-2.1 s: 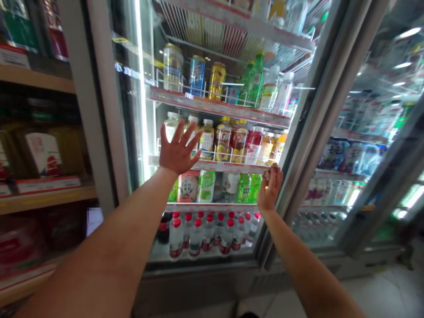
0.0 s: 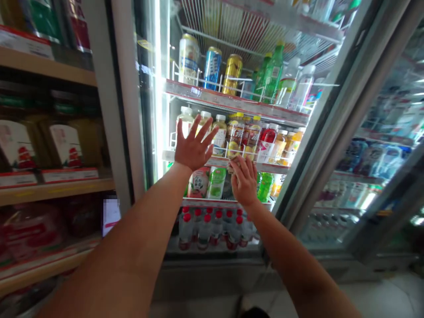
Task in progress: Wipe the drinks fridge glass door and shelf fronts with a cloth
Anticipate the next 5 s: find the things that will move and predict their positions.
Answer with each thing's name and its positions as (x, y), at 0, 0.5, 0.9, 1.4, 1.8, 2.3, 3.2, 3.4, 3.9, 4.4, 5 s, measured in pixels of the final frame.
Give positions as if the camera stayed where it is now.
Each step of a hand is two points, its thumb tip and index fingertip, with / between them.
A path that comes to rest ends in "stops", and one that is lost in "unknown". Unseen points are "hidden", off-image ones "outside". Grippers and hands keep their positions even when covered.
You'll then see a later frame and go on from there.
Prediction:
small beige patterned cloth: (239, 165) (264, 172) (283, 174) (290, 169) (267, 160) (235, 159) (226, 163) (223, 185) (247, 177) (278, 172) (282, 145)
right hand: (235, 177)/(230, 164) (259, 181)/(258, 168) (274, 182)/(279, 170) (282, 174)/(291, 163) (261, 169)/(266, 156) (232, 169)/(229, 155) (223, 175)/(218, 162) (223, 193)/(214, 183) (245, 183)/(241, 171) (273, 177)/(277, 166) (274, 156)/(282, 143)

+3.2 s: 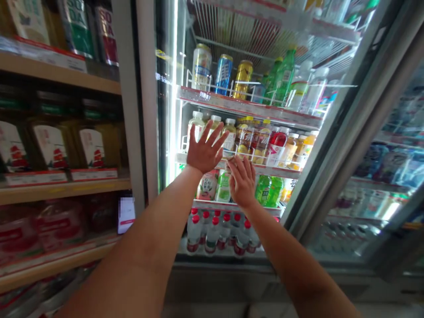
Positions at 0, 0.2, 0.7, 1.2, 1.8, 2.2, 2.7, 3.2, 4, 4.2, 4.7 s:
small beige patterned cloth: (236, 166) (232, 187) (257, 181) (290, 176) (295, 149) (266, 148) (236, 150) (220, 174) (260, 169) (286, 164) (304, 151)
right hand: (233, 177)/(228, 164) (232, 195)/(224, 185) (255, 186)/(251, 174) (284, 182)/(288, 170) (285, 159)/(294, 146) (261, 160)/(263, 144) (234, 162)/(230, 148) (219, 187)/(209, 176) (260, 177)/(254, 164) (280, 170)/(284, 157) (295, 158)/(304, 145)

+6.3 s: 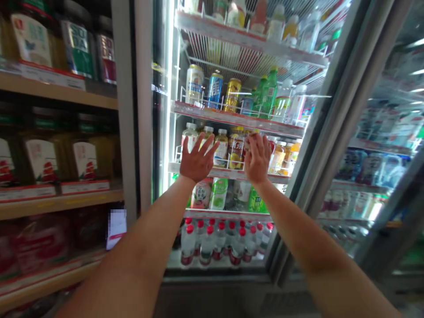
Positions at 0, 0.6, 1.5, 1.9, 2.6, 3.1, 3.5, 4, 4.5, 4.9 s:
small beige patterned cloth: (255, 143) (286, 156) (249, 142) (224, 129) (227, 145) (244, 163) (265, 169) (288, 173) (256, 170) (223, 160)
left hand: (212, 156)/(220, 143) (212, 157)/(221, 142) (212, 157)/(220, 144) (210, 157)/(217, 142) (211, 157)/(212, 148) stops
right hand: (251, 150)/(250, 135) (282, 164)/(285, 151) (246, 153)/(243, 137) (223, 142)/(215, 126) (226, 155)/(217, 141) (243, 171)/(235, 159) (262, 175)/(257, 162) (283, 177)/(289, 166) (251, 178)/(249, 164) (222, 169)/(214, 155)

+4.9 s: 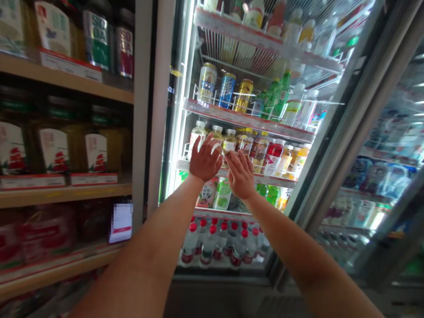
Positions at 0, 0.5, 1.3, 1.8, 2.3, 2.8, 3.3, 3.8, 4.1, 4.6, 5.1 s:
small beige patterned cloth: (233, 160) (225, 176) (249, 186) (273, 197) (295, 174) (271, 146) (243, 135) (223, 185) (244, 173) (289, 176) (299, 161)
right hand: (231, 169)/(225, 154) (221, 185)/(213, 174) (247, 193)/(240, 182) (270, 201)/(265, 190) (289, 179)/(295, 166) (266, 157)/(268, 142) (239, 149)/(236, 132) (223, 196)/(215, 184) (241, 184)/(234, 171) (282, 186)/(288, 173) (293, 168)/(300, 155)

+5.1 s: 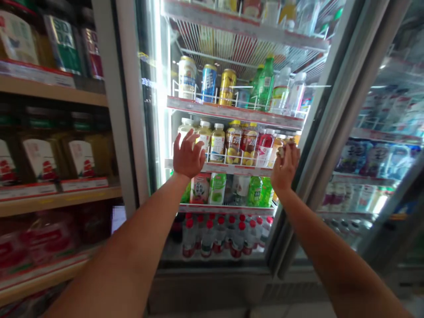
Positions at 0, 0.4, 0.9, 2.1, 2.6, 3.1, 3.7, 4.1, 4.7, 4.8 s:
small beige patterned cloth: (286, 150) (236, 140) (210, 147) (222, 146) (230, 141) (207, 152) (195, 177) (208, 154) (248, 137) (252, 147)
left hand: (203, 152)/(206, 145) (206, 152)/(207, 140) (204, 152)/(210, 140) (217, 162)/(230, 150) (224, 160)/(238, 147) (206, 170)/(216, 158) (189, 187)/(205, 177) (203, 165)/(218, 153) (242, 151)/(255, 144) (245, 155)/(256, 150)
right hand: (280, 158)/(287, 143) (230, 146)/(237, 131) (242, 161)/(247, 143) (247, 169)/(251, 154) stops

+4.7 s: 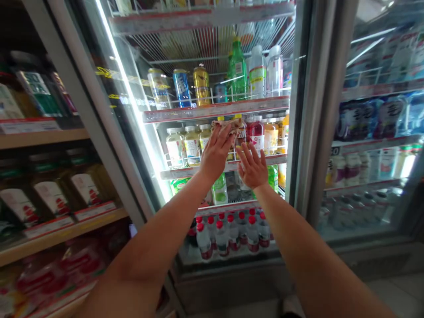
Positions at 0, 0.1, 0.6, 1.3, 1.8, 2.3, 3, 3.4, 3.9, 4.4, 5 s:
small beige patterned cloth: (228, 132) (235, 141) (223, 163) (208, 162) (196, 167) (226, 151) (195, 166) (179, 157) (215, 139) (223, 168) (204, 170)
left hand: (226, 148)/(238, 137) (230, 151)/(240, 143) (219, 173)/(231, 168) (208, 175)/(218, 168) (191, 176)/(204, 168) (219, 161)/(234, 153) (192, 180)/(204, 170) (179, 173)/(189, 162) (213, 155)/(225, 143) (222, 176)/(232, 171) (203, 183)/(213, 179)

